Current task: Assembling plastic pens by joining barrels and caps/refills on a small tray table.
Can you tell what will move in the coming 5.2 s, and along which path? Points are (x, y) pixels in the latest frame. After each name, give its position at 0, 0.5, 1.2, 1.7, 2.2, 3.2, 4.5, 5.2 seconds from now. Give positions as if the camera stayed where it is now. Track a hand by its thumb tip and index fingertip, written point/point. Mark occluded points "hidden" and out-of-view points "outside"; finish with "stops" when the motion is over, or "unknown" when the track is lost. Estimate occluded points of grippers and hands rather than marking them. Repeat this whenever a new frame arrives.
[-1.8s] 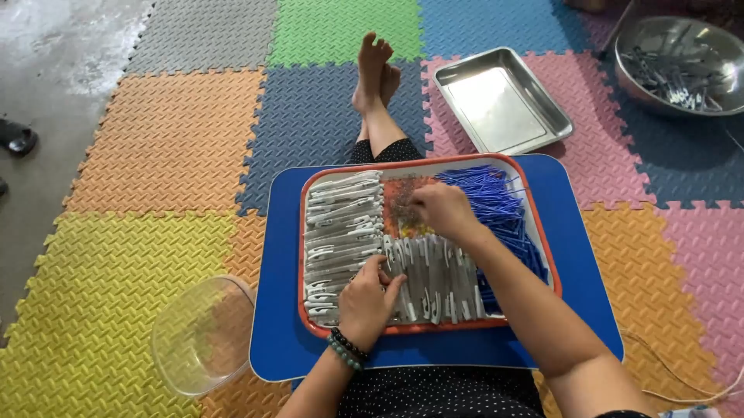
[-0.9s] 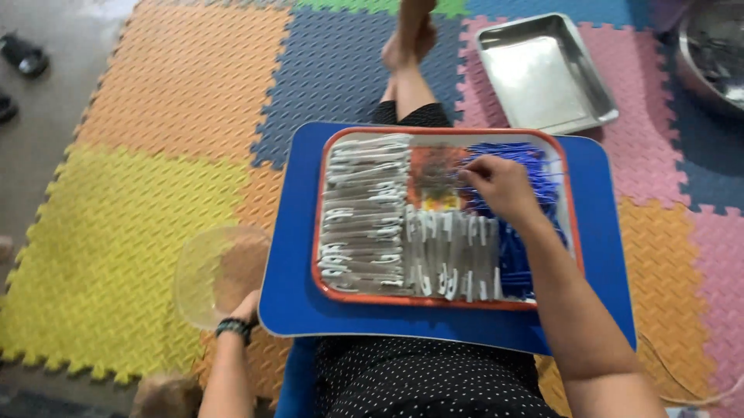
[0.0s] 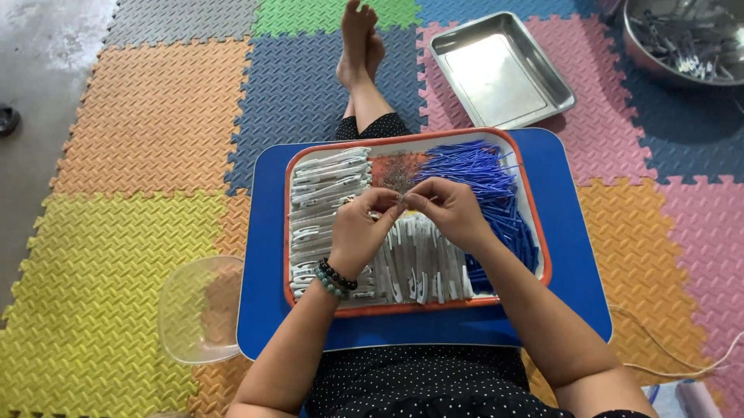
clear pen barrel with white clip: hidden hidden hidden hidden (431, 237) (388, 271) (331, 219) (365, 251)
left hand: (402, 207)/(399, 196) (413, 215)/(412, 194) (409, 207)/(406, 204) (394, 220)/(392, 207) (435, 262)/(428, 228) (379, 293)/(390, 271) (344, 239)/(338, 210) (367, 261)/(367, 244)
right hand: (407, 197)/(408, 197) (413, 191)/(418, 211) (410, 208)/(417, 204) (439, 226)/(443, 221) (428, 222)/(436, 211) (411, 260)/(406, 249) (474, 200)/(477, 194) (598, 230)/(594, 247)

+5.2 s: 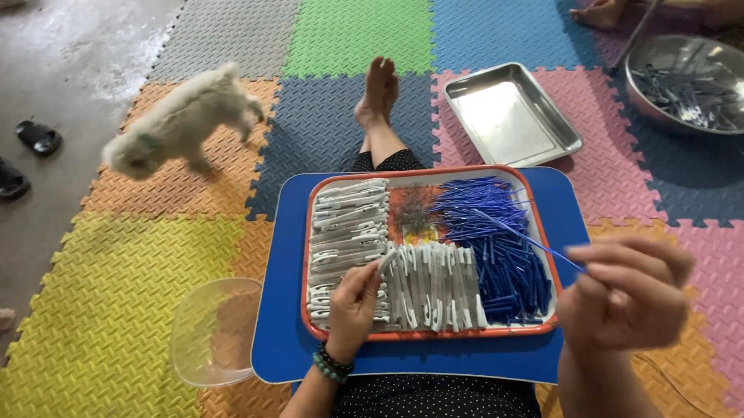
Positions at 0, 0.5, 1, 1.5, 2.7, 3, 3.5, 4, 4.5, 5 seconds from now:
clear pen barrel with white clip: (380, 268) (404, 279) (409, 282) (413, 284) (387, 268) (382, 269) (393, 278) (384, 267) (397, 280) (402, 280)
thin blue ink refill: (529, 240) (453, 255) (452, 260) (443, 263) hidden hidden hidden hidden hidden hidden
dark blue pen plunger: hidden hidden hidden hidden hidden (474, 285) (456, 216) (409, 241) (433, 242) (427, 247)
left hand: (381, 278)/(383, 261) (400, 292)/(407, 274) (402, 297)/(410, 279) (405, 299)/(413, 281) (381, 289)/(385, 265) (381, 284)/(383, 256) (387, 276)/(388, 252) (379, 283)/(383, 262) (389, 292)/(398, 271) (391, 296)/(401, 274)
right hand: (609, 257)/(606, 272) (483, 238)/(497, 237) (474, 240)/(481, 242) (457, 249)/(458, 244) (491, 258)/(489, 251) (482, 292)/(481, 281) (458, 227)/(457, 217) (420, 250)/(416, 238) (421, 259)/(421, 249) (427, 256)/(429, 230)

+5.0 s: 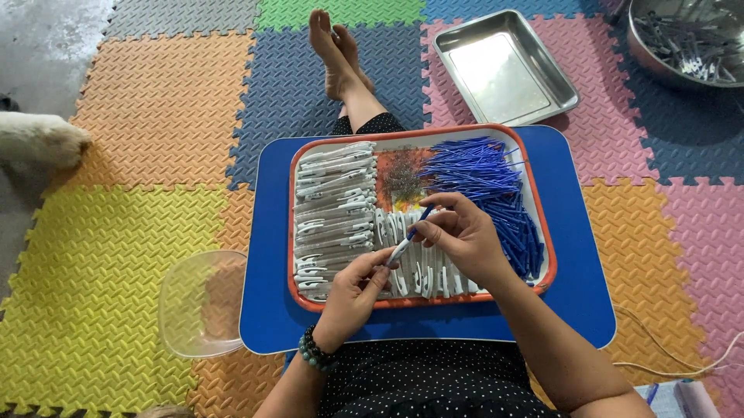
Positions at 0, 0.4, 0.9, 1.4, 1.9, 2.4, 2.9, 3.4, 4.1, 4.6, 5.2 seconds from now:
clear pen barrel with white clip: (396, 253) (399, 252) (397, 254) (396, 257) (397, 259) (383, 258) (305, 281) (233, 302) stops
dark blue pen plunger: (421, 219) (422, 217) (417, 227) (413, 244) hidden hidden hidden hidden hidden hidden hidden
left hand: (386, 270)/(395, 248) (389, 273)/(396, 249) (385, 278)/(392, 255) (380, 280)/(387, 262) (381, 281)/(390, 264) (368, 280)/(376, 262) (216, 296)/(204, 285) (338, 257)/(339, 246) (393, 251)/(393, 236) (409, 262)/(410, 243) (432, 272)/(426, 241)
right hand: (422, 228)/(423, 201) (423, 227)/(425, 205) (424, 231)/(418, 210) (420, 246)/(417, 242) (418, 255)/(413, 250) (432, 239)/(422, 226) (430, 208)/(421, 204) (419, 196)/(419, 190) (444, 225)/(443, 216) (446, 229)/(444, 223) (445, 247)/(446, 233)

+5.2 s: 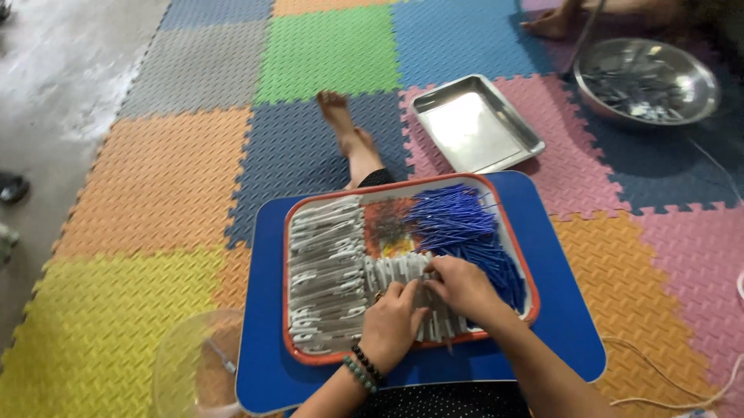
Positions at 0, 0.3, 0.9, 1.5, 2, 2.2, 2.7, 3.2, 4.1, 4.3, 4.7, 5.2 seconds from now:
clear pen barrel with white clip: hidden (422, 287) (406, 297) (396, 291) (395, 293) (395, 294) (394, 297) (402, 290) (406, 294) (407, 292) (388, 290) (367, 285)
thin blue ink refill: hidden hidden hidden hidden hidden (478, 218) (486, 221) (428, 255) (430, 258) (439, 253) hidden hidden
left hand: (420, 311)/(413, 280) (433, 308)/(427, 283) (406, 319)/(408, 292) (396, 310)/(399, 286) unknown
right hand: (432, 285)/(432, 271) (431, 276)/(426, 268) (412, 282)/(411, 272) (449, 250)/(440, 235) (463, 221)/(463, 216) (469, 223)/(473, 219) (485, 220)/(511, 198) (449, 237)/(462, 212) (462, 228)/(466, 221) (470, 226)/(473, 217) (483, 215)/(479, 177) (484, 263)/(492, 256)

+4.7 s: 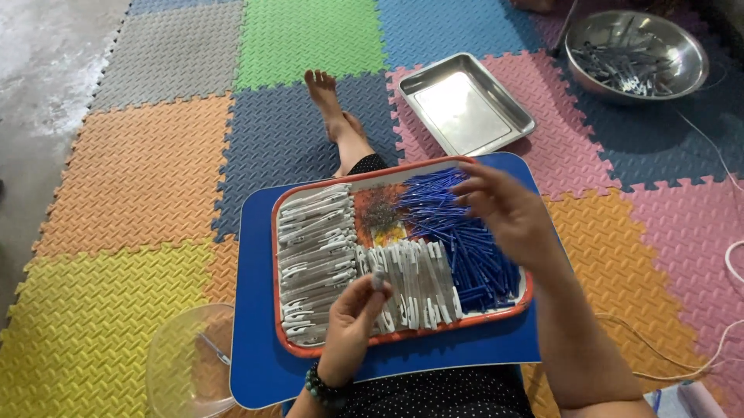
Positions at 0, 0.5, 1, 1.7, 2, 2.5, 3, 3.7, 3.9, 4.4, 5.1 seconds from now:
clear pen barrel with white clip: (379, 282) (360, 278) (382, 282) (399, 308) (398, 303) (391, 279) (386, 275) (381, 281) (357, 291) (294, 320) (220, 354)
dark blue pen plunger: hidden hidden (451, 234) (395, 263) (405, 255) (408, 248) (402, 256) hidden hidden hidden hidden
left hand: (381, 299)/(385, 278) (364, 299)/(363, 275) (386, 308)/(379, 269) (401, 325)/(393, 276) (401, 324)/(400, 283) (387, 308)/(393, 286) (381, 300)/(386, 282) (373, 301)/(380, 286) (300, 294)/(296, 269) (239, 309)/(229, 298) (380, 276)/(366, 259)
right hand: (471, 201)/(464, 164) (476, 250)/(483, 242) (456, 251)/(446, 226) (394, 283)/(385, 250) (403, 275)/(398, 239) (407, 255)/(410, 241) (408, 252)/(405, 251) (406, 262)/(398, 256) (420, 225)/(414, 212) (410, 231)/(410, 230) (411, 237)/(408, 224)

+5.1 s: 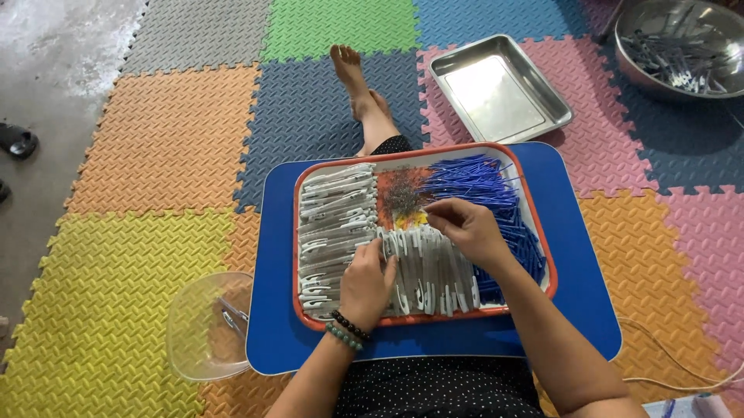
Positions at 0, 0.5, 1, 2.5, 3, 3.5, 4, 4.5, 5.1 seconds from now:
clear pen barrel with white clip: hidden (382, 248) (401, 262) (381, 257) (388, 261) (407, 273) (411, 273) (376, 255) (411, 282)
thin blue ink refill: hidden hidden hidden (474, 200) (418, 239) (426, 249) hidden hidden hidden
left hand: (394, 259)/(380, 241) (387, 257)/(376, 241) (411, 277)/(406, 253) (384, 273)/(383, 247) (390, 278)/(391, 251) (405, 288)/(411, 265) (409, 292)/(416, 263) (381, 270)/(380, 240) (412, 299)/(417, 272)
right hand: (429, 222)/(426, 208) (428, 239)/(425, 228) (412, 251)/(411, 241) (476, 209)/(470, 199) (442, 237)/(435, 230) (442, 243)/(427, 238) (456, 234)/(449, 213) (491, 236)/(485, 215) (433, 255)/(430, 224)

